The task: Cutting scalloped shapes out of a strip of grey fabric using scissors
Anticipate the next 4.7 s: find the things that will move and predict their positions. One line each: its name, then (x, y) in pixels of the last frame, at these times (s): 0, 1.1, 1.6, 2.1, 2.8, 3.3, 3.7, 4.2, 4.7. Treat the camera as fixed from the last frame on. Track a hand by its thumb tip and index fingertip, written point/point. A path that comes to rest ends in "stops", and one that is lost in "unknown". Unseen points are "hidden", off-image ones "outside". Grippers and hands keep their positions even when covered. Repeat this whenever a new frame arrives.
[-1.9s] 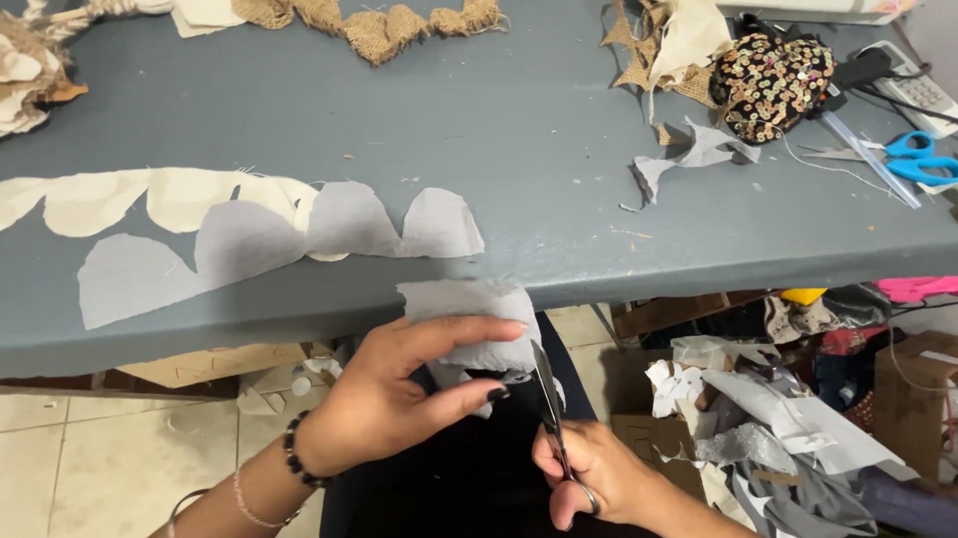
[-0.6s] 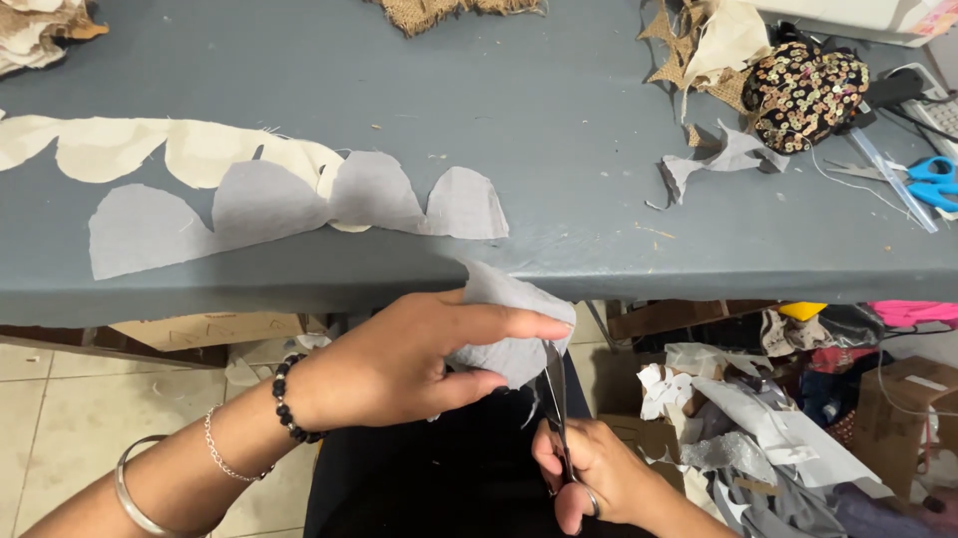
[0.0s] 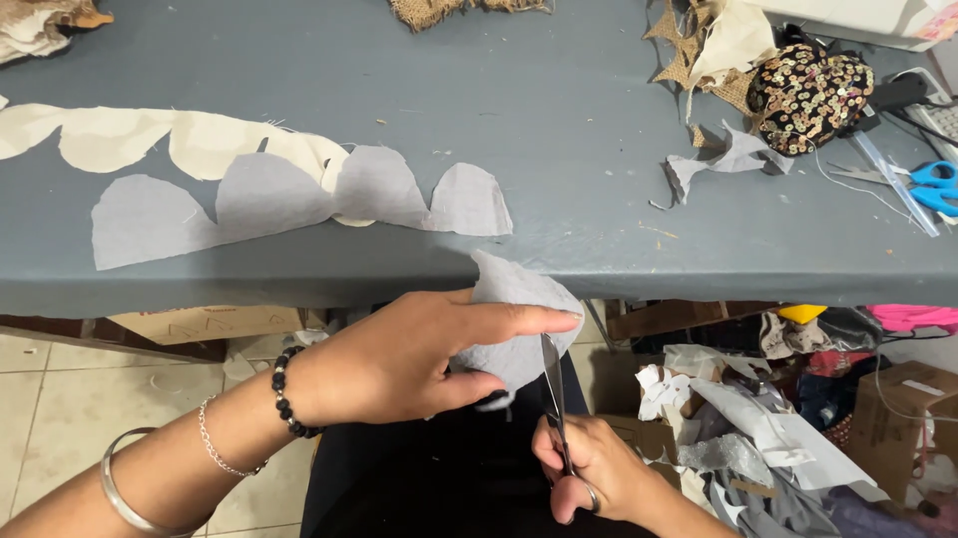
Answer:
grey scalloped fabric strip: (515, 329) (507, 341) (479, 362) (491, 357) (497, 370) (496, 379) (498, 381) (497, 394) (495, 396)
left hand: (494, 390)/(570, 324) (469, 398)/(565, 342) (478, 388)/(541, 334) (471, 389)/(552, 325) (476, 404)/(565, 345) (470, 411)/(565, 356) (475, 416)/(569, 355) (475, 429)/(571, 375) (467, 427)/(565, 379)

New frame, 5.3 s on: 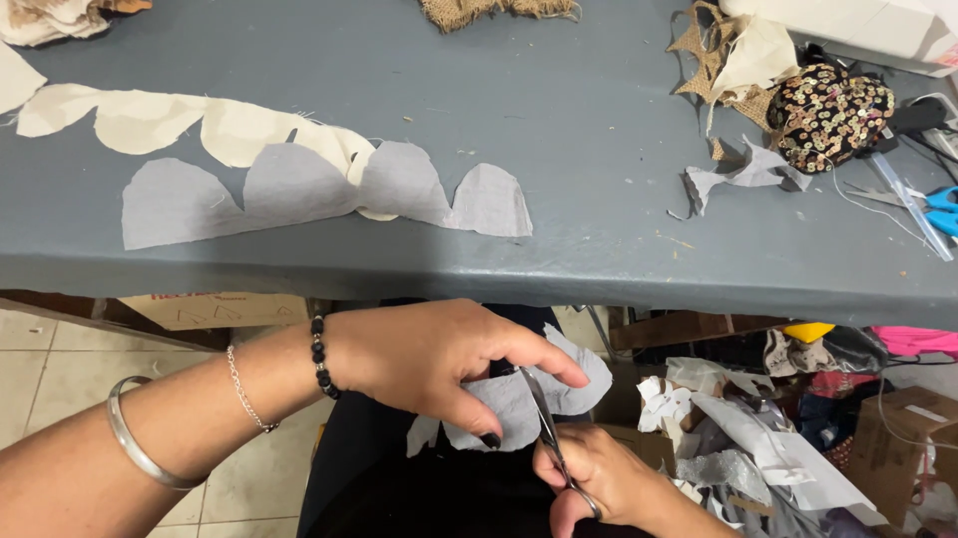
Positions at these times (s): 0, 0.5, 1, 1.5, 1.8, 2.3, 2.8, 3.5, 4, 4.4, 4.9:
silver metal scissors: (549, 427) (571, 422) (582, 413) (566, 418) (573, 415) (568, 411) (578, 407) (579, 399) (570, 398) (578, 394) (567, 399)
grey scalloped fabric strip: (512, 399) (545, 308) (534, 318) (530, 287) (546, 287) (552, 282) (557, 307) (570, 301) (570, 294) (559, 293) (565, 289)
left hand: (486, 431)/(581, 388) (505, 354)/(550, 323) (520, 349)/(545, 319) (525, 326)/(542, 286) (541, 325)/(562, 295) (550, 333)/(564, 290) (561, 350)/(567, 301) (577, 354)/(570, 316) (580, 352)/(568, 305) (570, 353)/(555, 305) (574, 354)/(556, 306)
right hand: (563, 528)/(563, 480) (591, 502)/(563, 462) (569, 487)/(569, 457) (567, 507)/(563, 465) (575, 503)/(564, 459) (558, 500)/(563, 455) (581, 483)/(562, 444) (559, 468)/(568, 435) (542, 465)/(569, 442) (577, 469)/(567, 442) (530, 465)/(568, 449)

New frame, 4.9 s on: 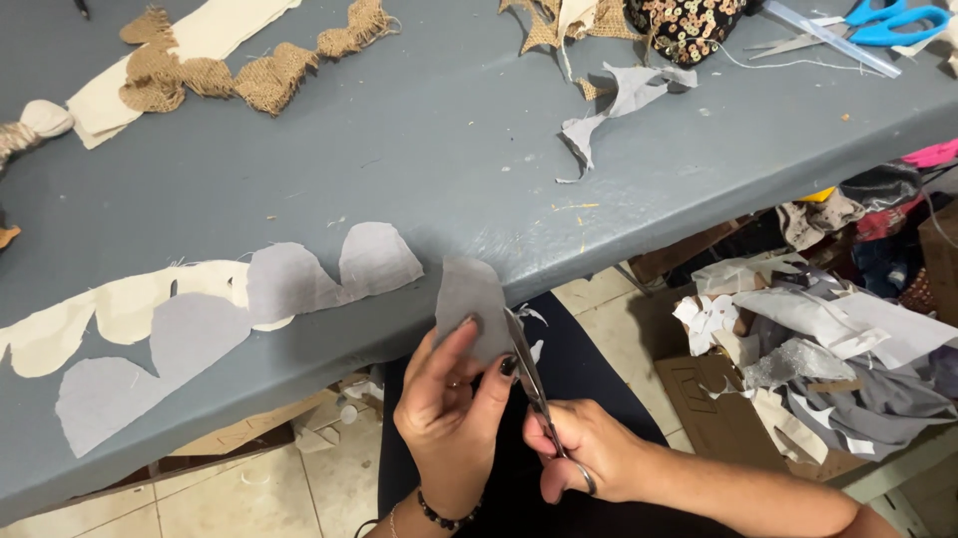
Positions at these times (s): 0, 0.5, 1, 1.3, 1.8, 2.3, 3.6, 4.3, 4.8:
silver metal scissors: (540, 400) (541, 406) (541, 402) (540, 405) (545, 403) (542, 408) (540, 415) (535, 414) (518, 385)
grey scalloped fabric strip: (473, 311) (477, 327) (471, 326) (475, 331) (480, 340) (466, 350) (453, 399) (450, 409) (421, 409)
left hand: (508, 368)/(469, 332) (505, 366)/(489, 344) (503, 370)/(474, 337) (493, 376)/(479, 343) (499, 383)/(485, 346) (479, 386)/(478, 359) (452, 419)/(478, 384) (439, 430)/(474, 389) (424, 421)/(462, 381)
right hand: (526, 480)/(555, 450) (557, 502)/(547, 451) (524, 485)/(556, 451) (555, 496)/(553, 450) (559, 493)/(556, 446) (563, 502)/(554, 449) (556, 509)/(552, 455) (555, 511)/(546, 453) (545, 500)/(530, 428)

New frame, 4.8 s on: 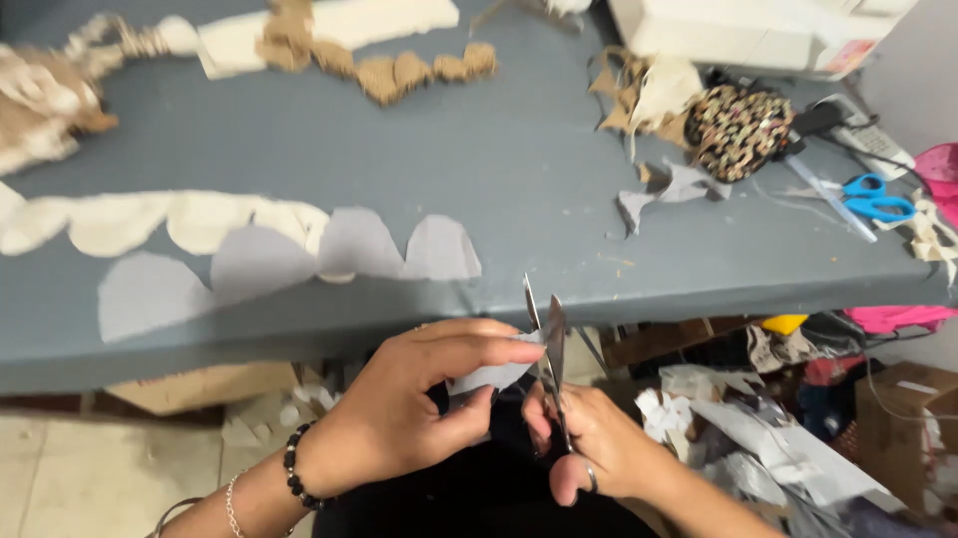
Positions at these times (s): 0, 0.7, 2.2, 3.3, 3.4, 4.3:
silver metal scissors: (555, 389) (503, 30) (481, 89) (484, 92) stops
grey scalloped fabric strip: (491, 374) (446, 151) (438, 175) stops
left hand: (487, 386)/(538, 357) outside (443, 20)/(454, 36) (448, 25)/(452, 31) stops
right hand: (576, 485)/(545, 436) (499, 93)/(494, 112) (473, 155)/(494, 161) (478, 166)/(495, 165) stops

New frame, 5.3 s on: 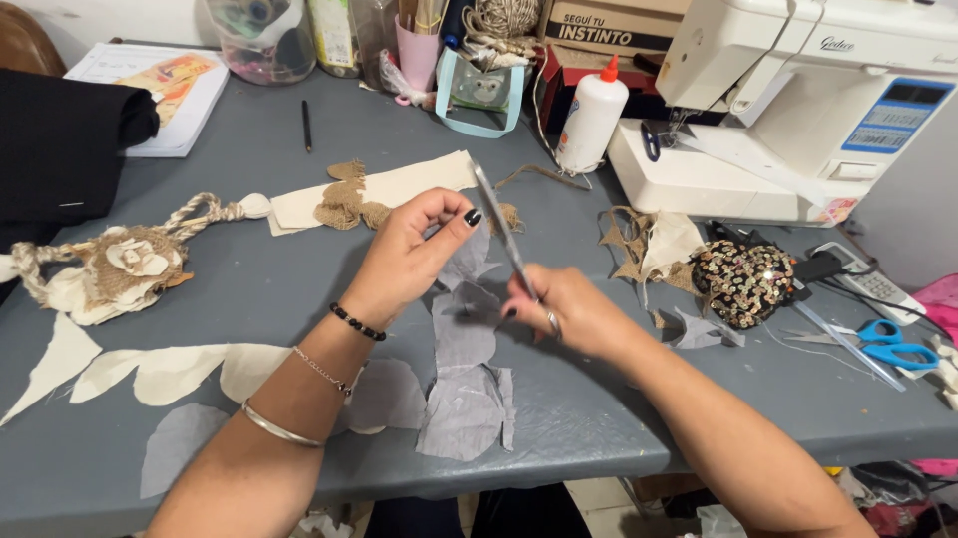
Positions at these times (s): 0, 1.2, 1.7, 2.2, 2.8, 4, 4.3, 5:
grey scalloped fabric strip: (464, 329) (487, 232) (367, 300) (301, 320) (305, 312) (288, 322) stops
grey fabric offcut: hidden (496, 390) (499, 384) (469, 353) (465, 356) (517, 330) (518, 354) (677, 337)
left hand: (473, 214)/(476, 220) (366, 111)/(389, 129) (205, 203)/(209, 207) (167, 328)/(136, 292) (283, 334)/(309, 320) (327, 368)/(363, 337) (279, 460)/(328, 432) (180, 494)/(197, 459)
right hand: (502, 309)/(521, 309) (516, 371)/(476, 345) (465, 315)/(464, 310) (400, 310)/(393, 281) (411, 341)/(408, 317) (507, 315)/(496, 309) (517, 372)/(499, 354) (545, 431)/(522, 390)

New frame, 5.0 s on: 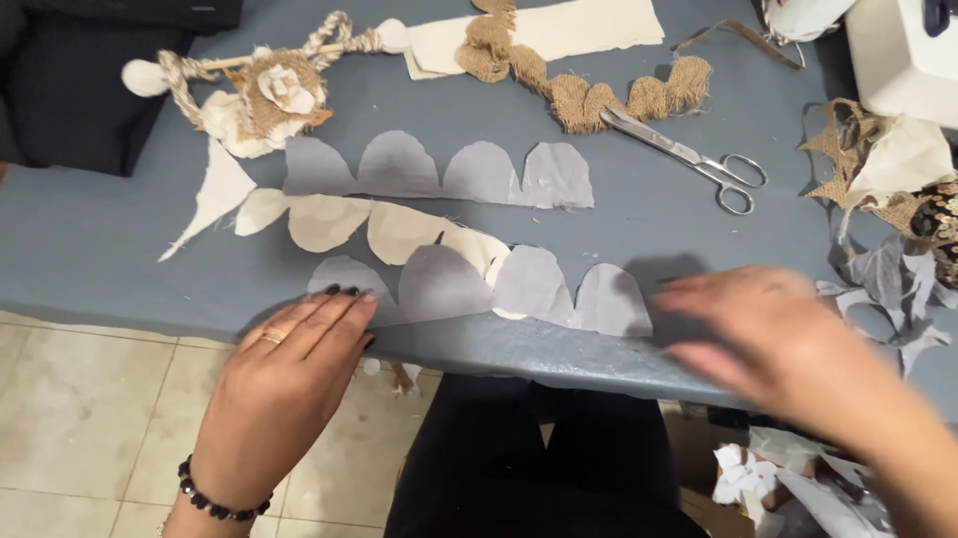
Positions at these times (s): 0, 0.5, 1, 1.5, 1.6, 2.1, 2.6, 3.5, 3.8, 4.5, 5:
grey scalloped fabric strip: (482, 291) (481, 291) (523, 262) (495, 166) (492, 167) (490, 158) (512, 155) stops
cream scalloped fabric strip: (392, 232) (392, 232) (392, 232) (392, 232) (392, 232) (392, 232) (398, 221) (395, 214) (409, 221) (653, 223) (716, 173)
left hand: (353, 334)/(369, 307) (304, 334)/(358, 304) (318, 244)/(362, 229) (333, 142)/(353, 151) (324, 154)/(348, 158) (484, 220)/(506, 210) (488, 282)/(495, 268) (471, 285)/(481, 298) (500, 285)/(506, 290) (701, 155)/(705, 166) (597, 244)/(634, 131)
right hand: (698, 350)/(681, 303) (627, 330)/(598, 310) (710, 234)/(693, 223) (638, 196)/(627, 193) (634, 205)/(623, 204) (544, 227)/(535, 220) (533, 216)/(549, 206) (537, 259)/(535, 250) (564, 265)/(568, 256) (751, 155)/(742, 147) (829, 93)/(823, 91)

